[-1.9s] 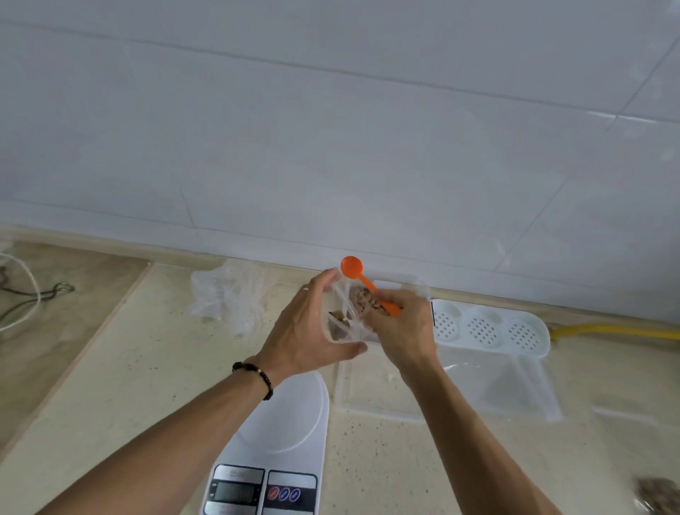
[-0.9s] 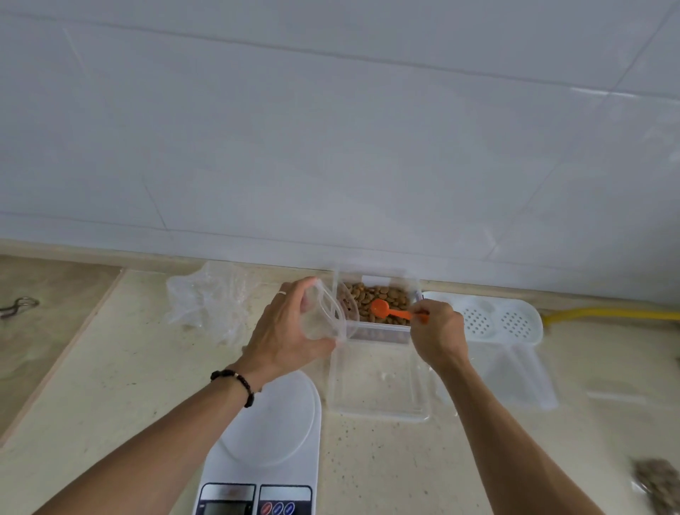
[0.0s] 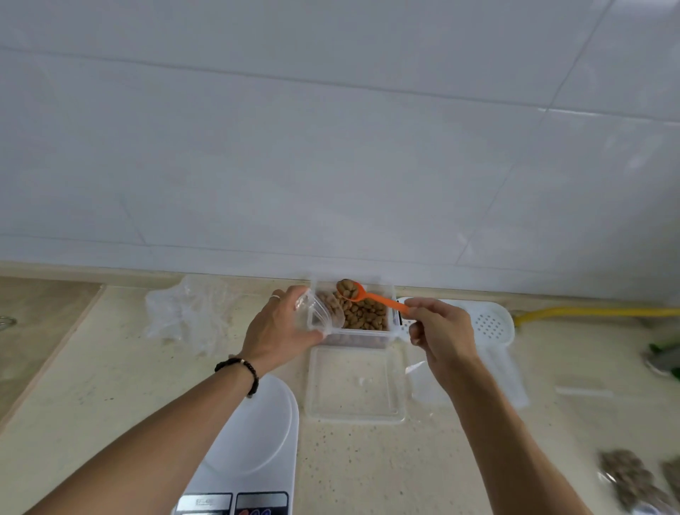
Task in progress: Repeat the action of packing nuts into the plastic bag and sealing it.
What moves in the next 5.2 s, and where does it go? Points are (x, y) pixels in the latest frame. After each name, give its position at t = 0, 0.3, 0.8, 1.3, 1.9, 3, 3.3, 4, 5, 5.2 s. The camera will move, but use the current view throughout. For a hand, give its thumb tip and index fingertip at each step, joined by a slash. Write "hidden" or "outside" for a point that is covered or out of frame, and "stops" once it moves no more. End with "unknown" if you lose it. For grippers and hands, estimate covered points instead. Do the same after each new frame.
orange plastic spoon: (391, 304) (363, 311) (388, 314) (368, 323) (374, 302) (366, 319) (381, 310) (361, 325) (383, 512) (390, 510)
clear plastic zip bag: (316, 317) (311, 317) (297, 318) (290, 320) (316, 313) (293, 324) (305, 321) (303, 333) (249, 397) (241, 401)
left hand: (324, 330)/(309, 286) (332, 328)/(310, 282) (311, 331)/(289, 284) (305, 333)/(284, 282) (333, 327)/(307, 281) (315, 341)/(286, 294) (325, 339)/(300, 294) (317, 355)/(302, 297) (313, 454)/(315, 370) (314, 463)/(317, 367)
right hand: (409, 318)/(404, 309) (378, 310)/(356, 310) (401, 314)/(385, 310) (384, 329)/(374, 321) (393, 302)/(374, 299) (386, 326)/(373, 318) (401, 318)/(391, 311) (372, 327)/(356, 325) outside/(378, 507) (356, 500)/(373, 473)

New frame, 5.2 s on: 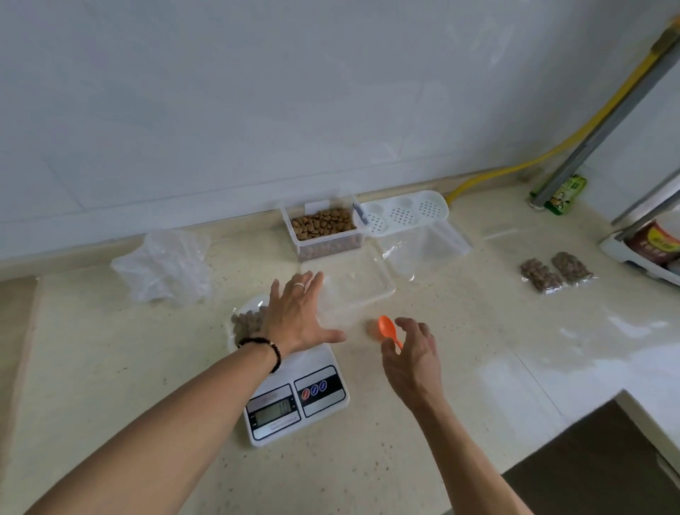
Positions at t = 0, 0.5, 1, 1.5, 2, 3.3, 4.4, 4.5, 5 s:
clear plastic zip bag: (261, 321) (274, 330) (274, 330) (274, 330) (290, 313) (331, 245) (428, 244) (465, 234) (563, 229)
left hand: (347, 334)/(319, 269) (259, 385)/(231, 337) (250, 436)/(216, 389) (277, 367)/(245, 322) (311, 308)/(301, 280) (316, 179)/(311, 194) (429, 167)/(435, 178) (462, 178)/(463, 186) (559, 181)/(560, 186)
right hand: (389, 341)/(393, 321) (331, 346)/(331, 303) (322, 368)/(321, 319) (348, 330)/(356, 296) (341, 320)/(355, 299) (372, 188)/(365, 208) (485, 184)/(475, 192) (514, 186)/(505, 198) (587, 250)/(586, 251)

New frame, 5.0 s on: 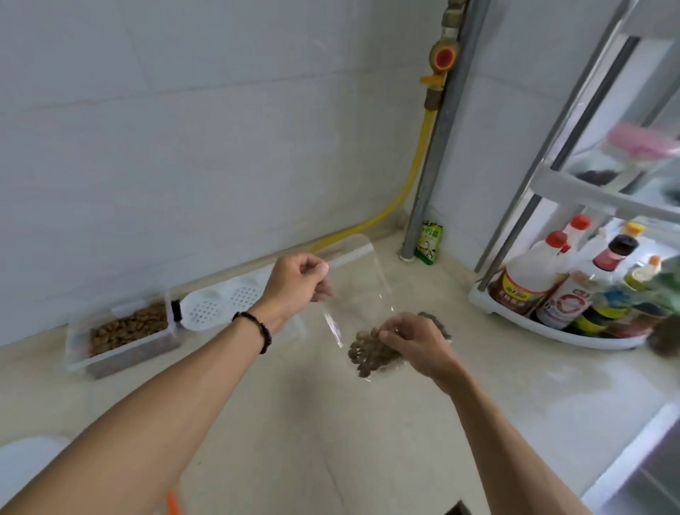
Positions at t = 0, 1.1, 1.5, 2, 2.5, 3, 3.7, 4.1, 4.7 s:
clear plastic zip bag: (361, 310) (380, 334) stops
clear plastic zip bag: hidden (266, 326) (266, 326) (255, 327) (158, 381) outside outside stops
left hand: (326, 266)/(328, 270) (368, 332)/(357, 304) (257, 358)/(236, 323) (239, 357)/(223, 324) (140, 375)/(141, 344) outside outside outside outside
right hand: (381, 336)/(382, 336) (390, 316)/(393, 293) (286, 328)/(291, 307) (288, 334)/(286, 324) (217, 329)/(220, 310) (80, 436)/(68, 442) (56, 480)/(83, 447) outside outside

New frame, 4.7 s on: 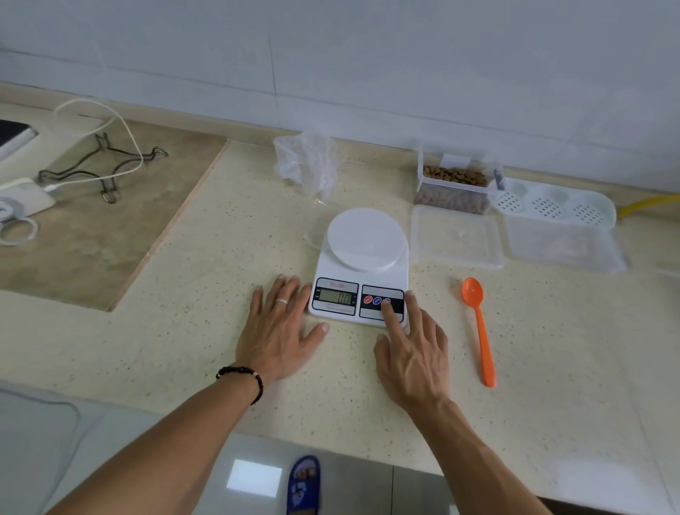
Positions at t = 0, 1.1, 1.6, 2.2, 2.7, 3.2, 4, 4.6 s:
orange plastic spoon: (481, 331) (481, 331) (463, 233) (453, 191) (461, 153) (436, 134) (506, 164) (474, 175)
clear plastic zip bag: (353, 234) (353, 234) (353, 234) (393, 229) (419, 189) (394, 170) (413, 177) (406, 174)
left hand: (324, 321)/(307, 282) (397, 291)/(387, 260) (381, 238)/(371, 208) (417, 250)/(393, 170) (445, 212)/(422, 140) (419, 170)/(407, 132) (429, 178)/(422, 143) (424, 175)/(413, 140)
right hand: (386, 338)/(391, 305) (480, 330)/(491, 315) (459, 244)/(456, 242) (429, 214)/(421, 208) (429, 171)/(436, 177) (413, 159)/(414, 164) (512, 170)/(500, 171) (484, 180)/(472, 174)

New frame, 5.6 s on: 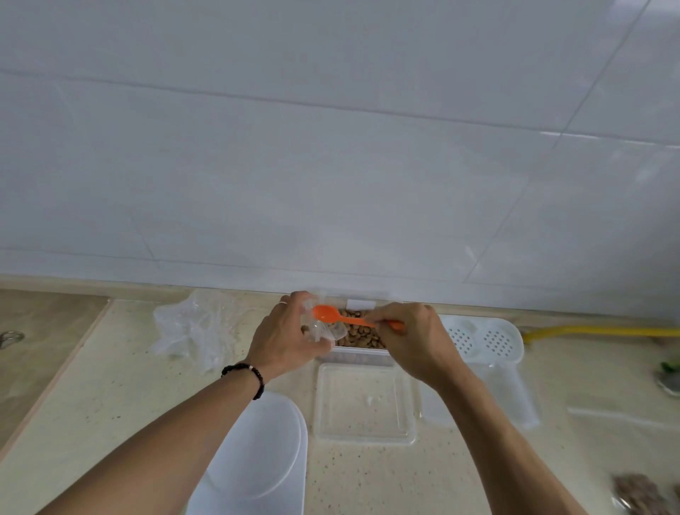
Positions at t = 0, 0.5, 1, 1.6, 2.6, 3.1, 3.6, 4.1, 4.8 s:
orange plastic spoon: (363, 322) (383, 337) (376, 337) (370, 316) (371, 328) (383, 330) (380, 313) (410, 315) (384, 334)
clear plastic zip bag: (319, 327) (307, 329) (299, 329) (323, 319) (285, 314) (299, 320) (336, 318) (321, 312) (299, 319)
left hand: (333, 340)/(316, 298) (315, 345)/(303, 306) (312, 348)/(301, 307) (344, 329)/(318, 285) (312, 326)/(277, 274) (317, 339)/(294, 285) (356, 326)/(328, 285) (340, 324)/(309, 276) (315, 334)/(293, 284)
right hand: (381, 321)/(362, 318) (395, 338)/(377, 338) (392, 345)/(382, 338) (390, 313)/(369, 311) (382, 328)/(366, 323) (400, 341)/(390, 331) (395, 312)/(379, 309) (427, 316)/(409, 311) (400, 344)/(389, 334)

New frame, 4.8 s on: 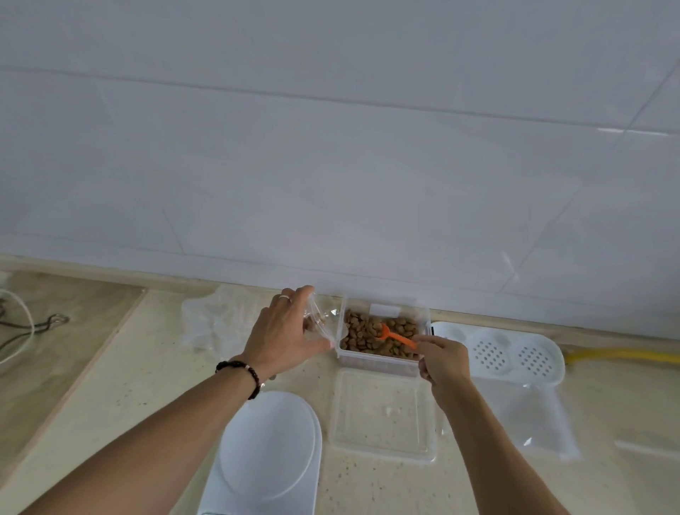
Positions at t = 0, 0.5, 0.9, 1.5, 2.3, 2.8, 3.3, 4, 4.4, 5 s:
orange plastic spoon: (407, 342) (425, 326) (402, 327) outside outside stops
clear plastic zip bag: (319, 322) (349, 329) (348, 333) (363, 468) (331, 479) (285, 436) (263, 445) (259, 461) stops
left hand: (334, 338)/(315, 286) (365, 349)/(345, 302) (376, 345)/(348, 286) outside/(387, 396) outside/(359, 402) (271, 411)/(267, 420) (245, 416)/(255, 381) outside/(181, 502) outside/(173, 514) (224, 491)/(243, 415)
right hand: (423, 354)/(413, 343) (443, 340)/(434, 330) (421, 334)/(399, 328) outside (371, 484)/(349, 484) (350, 447)/(340, 456) (350, 435)/(378, 419) outside/(311, 510) outside (323, 513)/(358, 466)

